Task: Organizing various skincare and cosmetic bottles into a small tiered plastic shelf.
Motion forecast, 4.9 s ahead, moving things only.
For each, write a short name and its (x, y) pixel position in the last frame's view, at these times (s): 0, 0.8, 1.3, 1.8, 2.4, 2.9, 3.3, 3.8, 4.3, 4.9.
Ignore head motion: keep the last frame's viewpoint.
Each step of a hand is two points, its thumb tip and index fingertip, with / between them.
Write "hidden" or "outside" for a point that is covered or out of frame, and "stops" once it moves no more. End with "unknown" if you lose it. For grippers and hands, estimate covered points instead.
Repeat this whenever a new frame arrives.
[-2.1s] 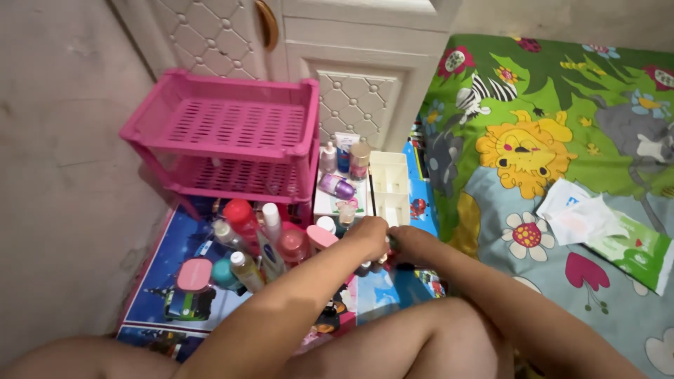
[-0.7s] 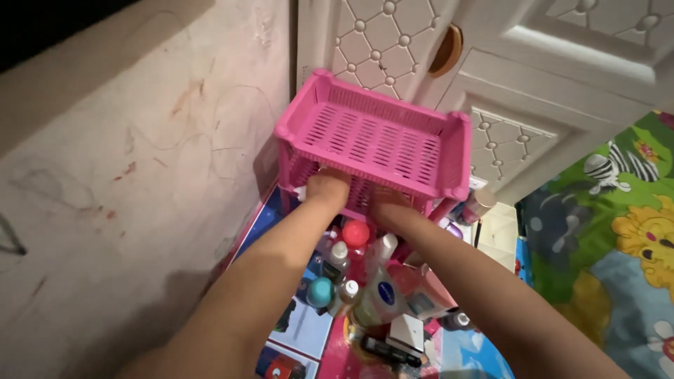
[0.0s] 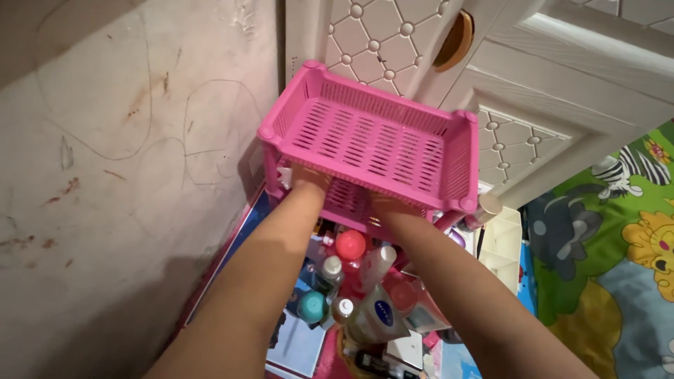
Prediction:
white wet wipe: (285, 177) (282, 193) (283, 194) (281, 217) (278, 258) (355, 290) (447, 359) outside (460, 372) (482, 251)
pale pink cosmetic tube: hidden hidden hidden hidden (308, 213) (387, 226) (480, 333) (480, 348) (468, 364) (497, 372)
white tube with dark cap and slim cosmetics bunch: hidden hidden hidden hidden (353, 232) (544, 341) (587, 376) outside outside outside
left hand: (335, 154)/(330, 134) (314, 175)/(313, 173) (320, 171)/(317, 167) (349, 170)/(341, 158) (327, 223)/(317, 228) (412, 244)/(412, 252) (522, 319)/(503, 327) (506, 378)/(488, 356) (520, 370)/(497, 336) (499, 215)/(504, 216)
right hand: (359, 165)/(362, 157) (382, 170)/(386, 162) (362, 176)/(365, 169) (367, 179)/(367, 174) (369, 221)/(367, 211) (434, 235)/(440, 260) (525, 326)/(519, 343) (499, 369)/(497, 369) (497, 351)/(487, 349) (554, 240)/(524, 236)

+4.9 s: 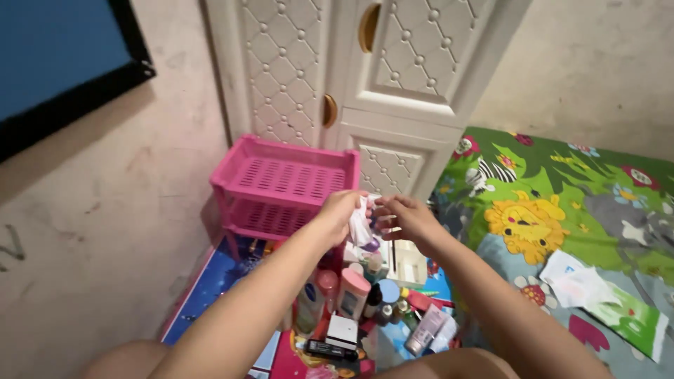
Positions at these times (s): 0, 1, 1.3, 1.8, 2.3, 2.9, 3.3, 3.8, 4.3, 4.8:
white wet wipe: (361, 223) (273, 189) (266, 181) (254, 166) (248, 196) (246, 197) (261, 194) (257, 196) (296, 203) (312, 207)
left hand: (364, 197)/(370, 198) (263, 173)/(267, 173) (252, 173)/(253, 176) (221, 183)/(214, 166) (215, 186)/(215, 174) (218, 189)/(215, 180) stops
right hand: (386, 200)/(376, 204) (282, 175)/(281, 182) (289, 162)/(287, 161) (264, 165)/(262, 158) (260, 209)/(245, 191) (260, 209)/(244, 191) (258, 215)/(261, 191) (272, 206)/(261, 193) (317, 215)/(302, 195) (330, 221)/(318, 203)

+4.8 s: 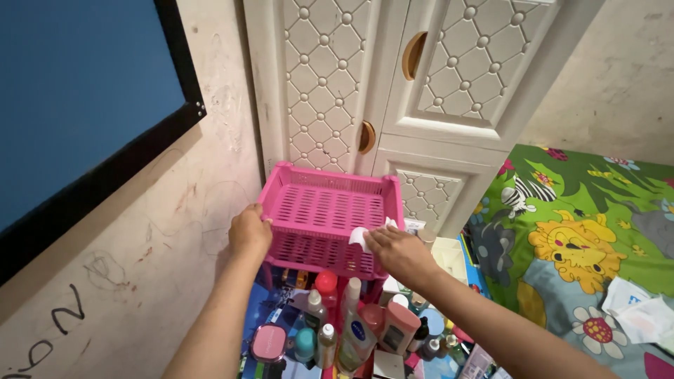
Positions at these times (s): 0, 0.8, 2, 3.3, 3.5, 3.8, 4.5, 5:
white wet wipe: (362, 236) (257, 209) (248, 204) (271, 213) (283, 216) (312, 220) (281, 219) (326, 226)
right hand: (382, 250)/(368, 231) (273, 217)/(257, 212) (261, 213)/(248, 206) (296, 227)/(274, 218) (307, 230)/(287, 222) (332, 233)/(317, 224) (294, 232)/(284, 225) (338, 237)/(326, 228)

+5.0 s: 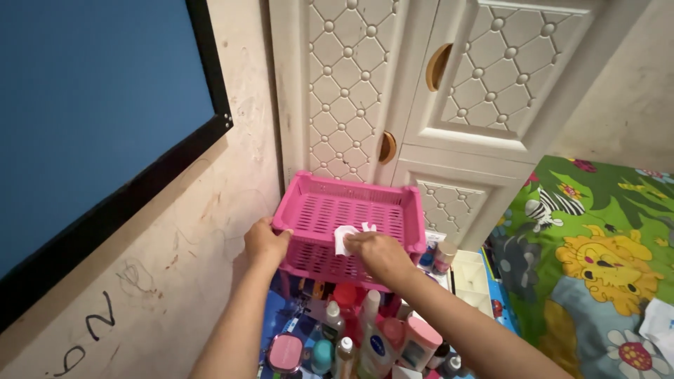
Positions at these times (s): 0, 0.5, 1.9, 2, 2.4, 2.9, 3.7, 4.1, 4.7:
white wet wipe: (347, 238) (338, 238) (415, 207) (416, 208) (415, 232) (413, 202) (413, 188) (419, 188) (340, 181)
left hand: (289, 230)/(277, 222) (288, 231)/(276, 222) (384, 250)/(381, 242) (383, 249)/(381, 244) (382, 247)/(385, 247) (386, 252)/(386, 247) (393, 254)/(385, 250) (392, 253)/(384, 247) (381, 253)/(380, 250)
right hand: (358, 249)/(346, 239) (349, 248)/(343, 245) (418, 222)/(420, 215) (412, 220)/(419, 221) (415, 239)/(426, 245) (419, 213)/(421, 213) (418, 199)/(416, 199) (399, 195)/(400, 197) (350, 187)/(348, 187)

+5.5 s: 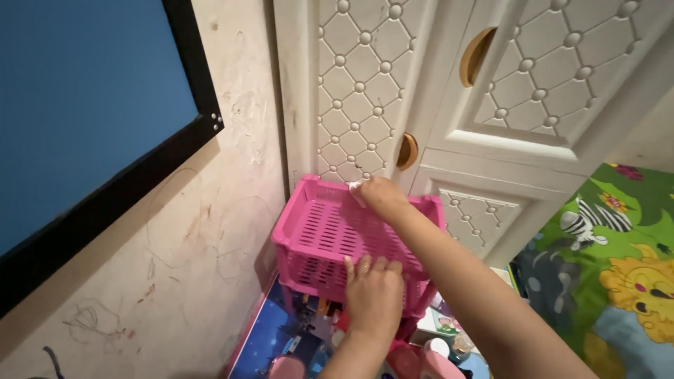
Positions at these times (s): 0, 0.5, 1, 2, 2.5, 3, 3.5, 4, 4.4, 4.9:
white wet wipe: (355, 191) (384, 195) (354, 186) (420, 199) (444, 219) (443, 263) (459, 258) (433, 263) (458, 257) (431, 239)
left hand: (397, 273)/(395, 270) (403, 276)/(393, 270) (390, 271)/(391, 265) (403, 272)/(393, 265) (404, 272)/(394, 268) (405, 270)/(396, 266) (403, 270)/(396, 267) (405, 272)/(397, 268) (403, 271)/(395, 268) (385, 263)/(387, 264)
right hand: (363, 195)/(362, 193) (397, 201)/(397, 199) (362, 193)/(361, 192) (432, 214)/(427, 212) (444, 238)/(434, 231) (451, 271)/(439, 265) (431, 280)/(420, 272) (439, 280)/(428, 271) (427, 280)/(417, 272) (411, 271)/(406, 269)

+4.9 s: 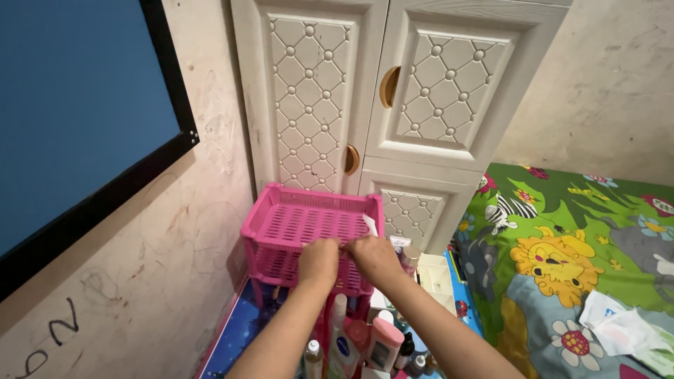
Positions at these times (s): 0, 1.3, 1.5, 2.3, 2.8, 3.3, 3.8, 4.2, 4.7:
white wet wipe: (371, 225) (372, 203) (370, 199) (363, 233) (364, 213) (367, 205) (367, 209) (368, 212) (368, 215)
right hand: (356, 252)/(352, 252) (372, 209)/(372, 213) (371, 204)/(367, 205) (366, 239)/(367, 236) (368, 217)/(370, 219) (369, 200)/(374, 203) (372, 231)/(373, 232) (370, 251)/(371, 249) (371, 230)/(372, 229)

